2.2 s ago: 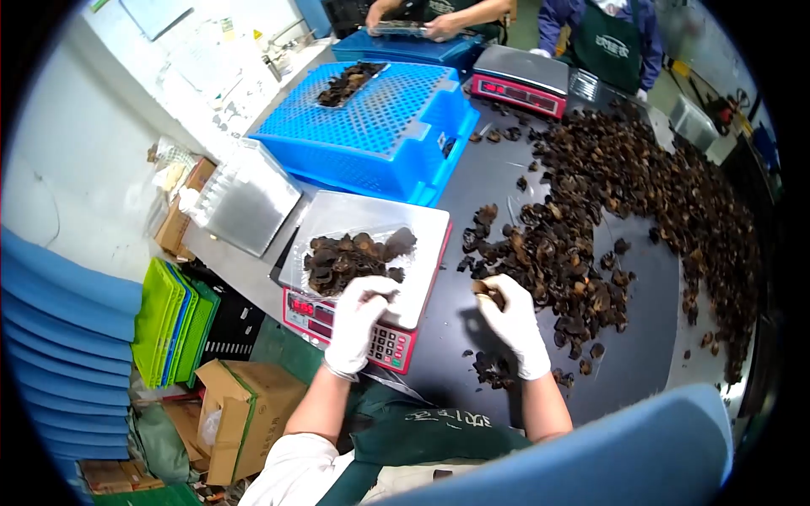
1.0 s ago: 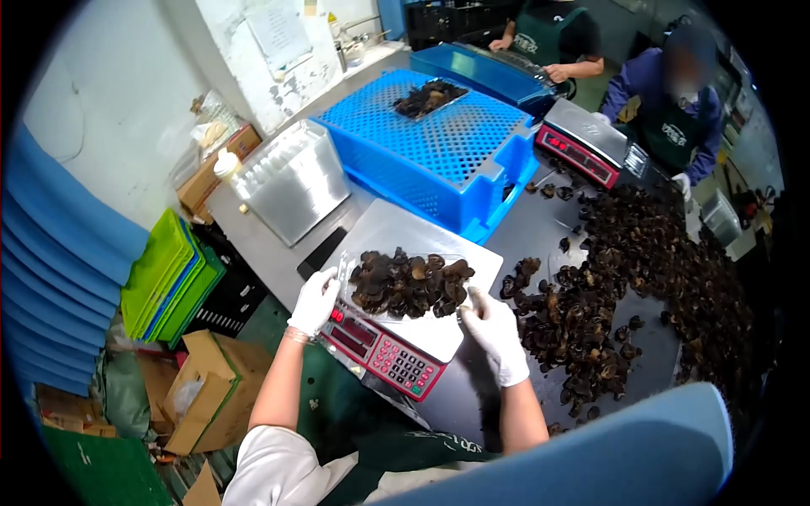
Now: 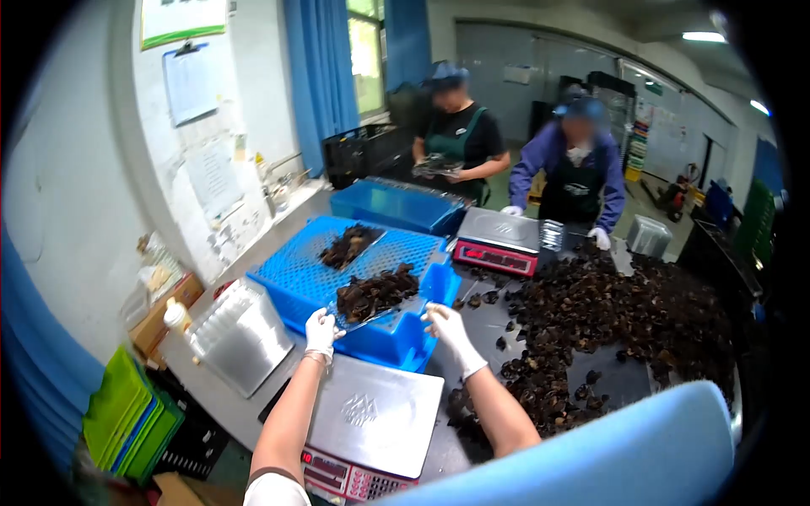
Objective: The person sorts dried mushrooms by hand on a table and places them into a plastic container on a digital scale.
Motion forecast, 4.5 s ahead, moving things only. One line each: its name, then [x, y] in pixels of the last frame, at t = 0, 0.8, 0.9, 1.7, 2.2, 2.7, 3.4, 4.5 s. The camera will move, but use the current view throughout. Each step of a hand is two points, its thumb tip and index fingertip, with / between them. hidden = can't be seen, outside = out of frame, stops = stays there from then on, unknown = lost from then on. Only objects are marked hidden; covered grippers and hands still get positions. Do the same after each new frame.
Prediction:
clear plastic mushroom tray: [375, 296] [401, 251] stops
small heap of mushroom scraps: [487, 501] [487, 501] [487, 501] [487, 501] outside hidden hidden hidden
left hand: [332, 315]/[325, 307] [218, 336]/[215, 335] [214, 330]/[214, 332] outside/[439, 497] outside outside/[558, 490] [486, 430]/[482, 413] [500, 491]/[509, 478]
right hand: [427, 309]/[423, 306] [535, 425]/[528, 419] [537, 437]/[530, 430] [513, 499]/[530, 475] outside outside outside [524, 495]/[528, 472]

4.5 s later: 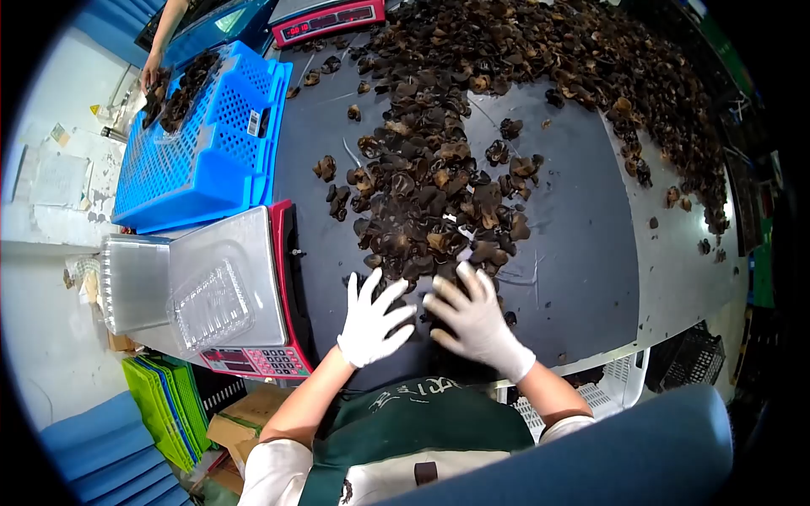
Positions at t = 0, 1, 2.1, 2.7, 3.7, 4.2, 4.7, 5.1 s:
handful of dried mushrooms: [418, 272] [435, 330] [416, 339] [409, 318] [188, 317] [206, 298] stops
few dried mushroom pieces: hidden hidden hidden hidden hidden hidden [380, 255] [378, 295]
left hand: [407, 329]/[412, 308] [386, 260]/[382, 242] [385, 379]/[363, 334] [414, 348]/[382, 280] [187, 311]/[176, 299] [174, 318]/[156, 306] [385, 263]/[374, 225] [361, 301]/[356, 296]
right hand: [437, 333]/[431, 300] [522, 333]/[522, 322] [451, 377]/[450, 344] [416, 334]/[416, 287] [203, 314]/[189, 297] [349, 276]/[348, 242] [419, 315]/[433, 263] [445, 359]/[449, 330]

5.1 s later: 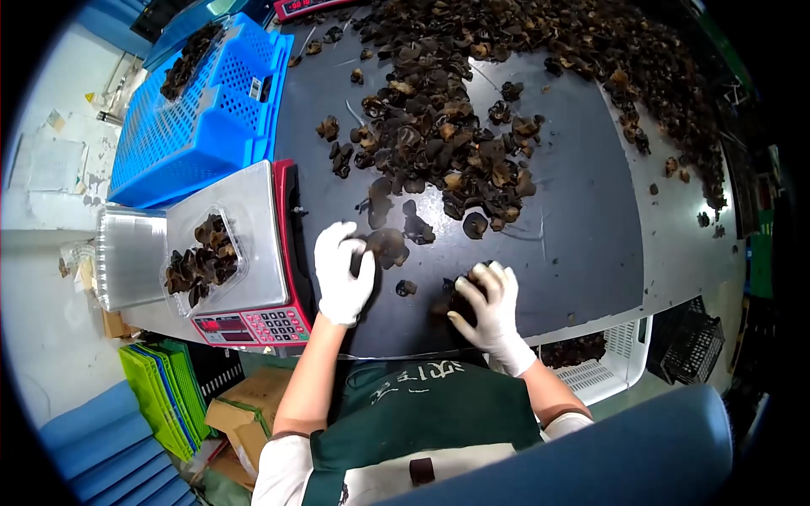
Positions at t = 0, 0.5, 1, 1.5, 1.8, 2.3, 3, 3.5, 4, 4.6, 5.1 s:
clear plastic mushroom tray: [204, 258] [204, 258] [204, 258] [204, 258] [204, 258] [204, 258] [222, 262] [239, 247] stops
few dried mushroom pieces: [385, 247] [379, 255] [360, 263] [424, 305] [256, 324] [196, 260] hidden hidden hidden hidden hidden
small clump of dried mushrooms: hidden [445, 211] [449, 235] [458, 233] [461, 227] [215, 253] [220, 273] hidden hidden hidden hidden
left hand: [366, 254]/[361, 247] [396, 274]/[392, 266] [382, 265]/[375, 252] [433, 317]/[435, 306] [265, 313]/[256, 304] [190, 263]/[183, 253] [180, 287]/[169, 261] [246, 305]/[230, 281] [255, 288]/[247, 275] [253, 285]/[246, 279] [258, 284]/[251, 275]
right hand: [454, 317]/[459, 283] [427, 261]/[425, 244] [453, 267]/[453, 259] [453, 257]/[468, 219] [472, 235]/[472, 224] [215, 263]/[208, 246] [230, 274]/[232, 257] [294, 229]/[298, 227] [546, 274]/[527, 289] [380, 195]/[373, 182] [579, 222]/[560, 221]

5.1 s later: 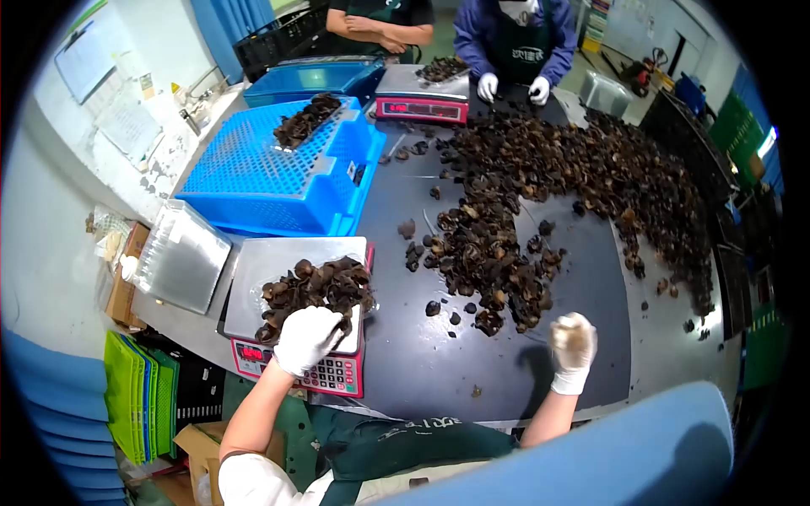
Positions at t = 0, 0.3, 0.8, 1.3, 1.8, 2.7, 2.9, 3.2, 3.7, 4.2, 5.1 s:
clear plastic mushroom tray: [316, 297] [316, 297] [316, 297] [316, 297] [318, 293] [287, 229] [285, 201] [275, 133] stops
left hand: [340, 329]/[339, 320] [336, 324]/[334, 320] [323, 321]/[316, 298] [215, 318]/[206, 308] [304, 323]/[284, 280] [232, 272]/[232, 261] [235, 240]/[231, 231] [232, 211]/[220, 195] [157, 265]/[154, 263] [151, 264]/[145, 262] [278, 337]/[278, 319]
right hand: [583, 320]/[571, 319] [495, 322]/[501, 311] [505, 320]/[507, 316] [502, 304]/[500, 302] [437, 262]/[430, 251] [334, 210]/[329, 201] [324, 179]/[328, 173] [332, 198]/[329, 190] [476, 274]/[467, 267] [553, 325]/[546, 316] [377, 321]/[368, 299]

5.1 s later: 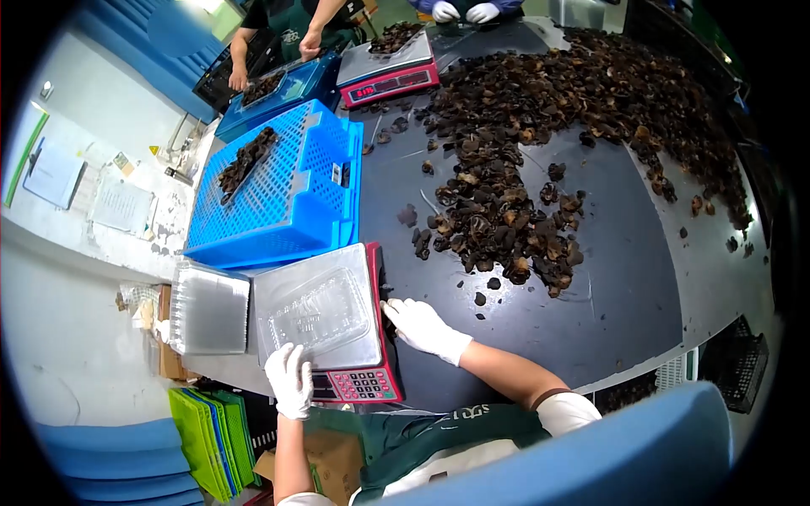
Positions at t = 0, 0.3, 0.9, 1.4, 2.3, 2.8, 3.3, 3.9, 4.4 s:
brown dried mushroom pieces: [387, 316] [405, 291] [272, 332] stops
handful of dried mushrooms: hidden hidden hidden hidden hidden hidden hidden [468, 281] [454, 335]
left hand: [305, 364]/[298, 349] [319, 360]/[320, 350] [387, 389]/[377, 372] [547, 359]/[536, 317] [603, 395]/[622, 372] [575, 333]/[579, 329] [483, 217]/[465, 194] [471, 303]/[460, 278] [437, 344]/[431, 337]
right hand: [398, 323]/[383, 304] [402, 296]/[397, 277] [446, 302]/[450, 291] [672, 369]/[673, 368] [666, 395]/[684, 383] [563, 388]/[564, 378] [578, 240]/[582, 222] [527, 298]/[527, 274] [538, 342]/[535, 315]

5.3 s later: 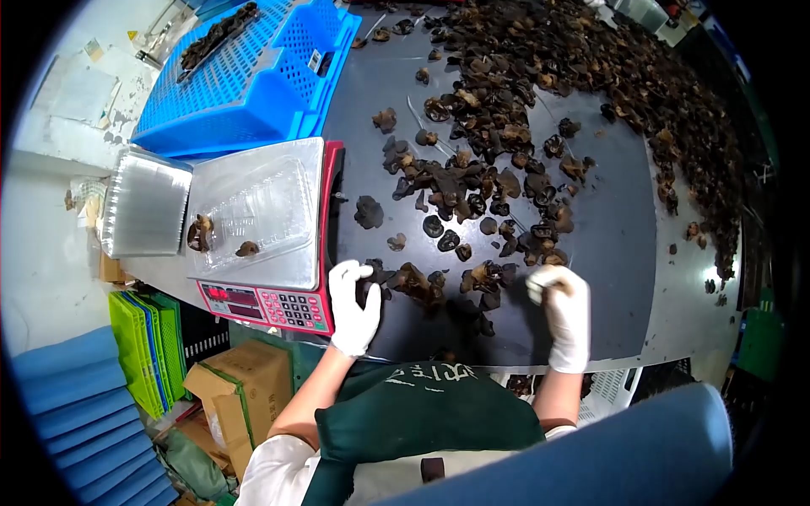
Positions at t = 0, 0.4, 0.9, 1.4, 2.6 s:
handful of dried mushrooms: [402, 282] [412, 279] [416, 278] [416, 272] [203, 228]
handful of dried mushrooms: [482, 288] [482, 288] [473, 295] [496, 281] [231, 220]
left hand: [373, 287]/[366, 271] [406, 240]/[400, 218] [418, 281]/[417, 266] [399, 242]/[418, 247] [222, 220]/[215, 199]
right hand: [542, 297]/[532, 285] [515, 301]/[522, 275] [466, 297]/[468, 277] [525, 257]/[492, 248] [229, 231]/[216, 199]

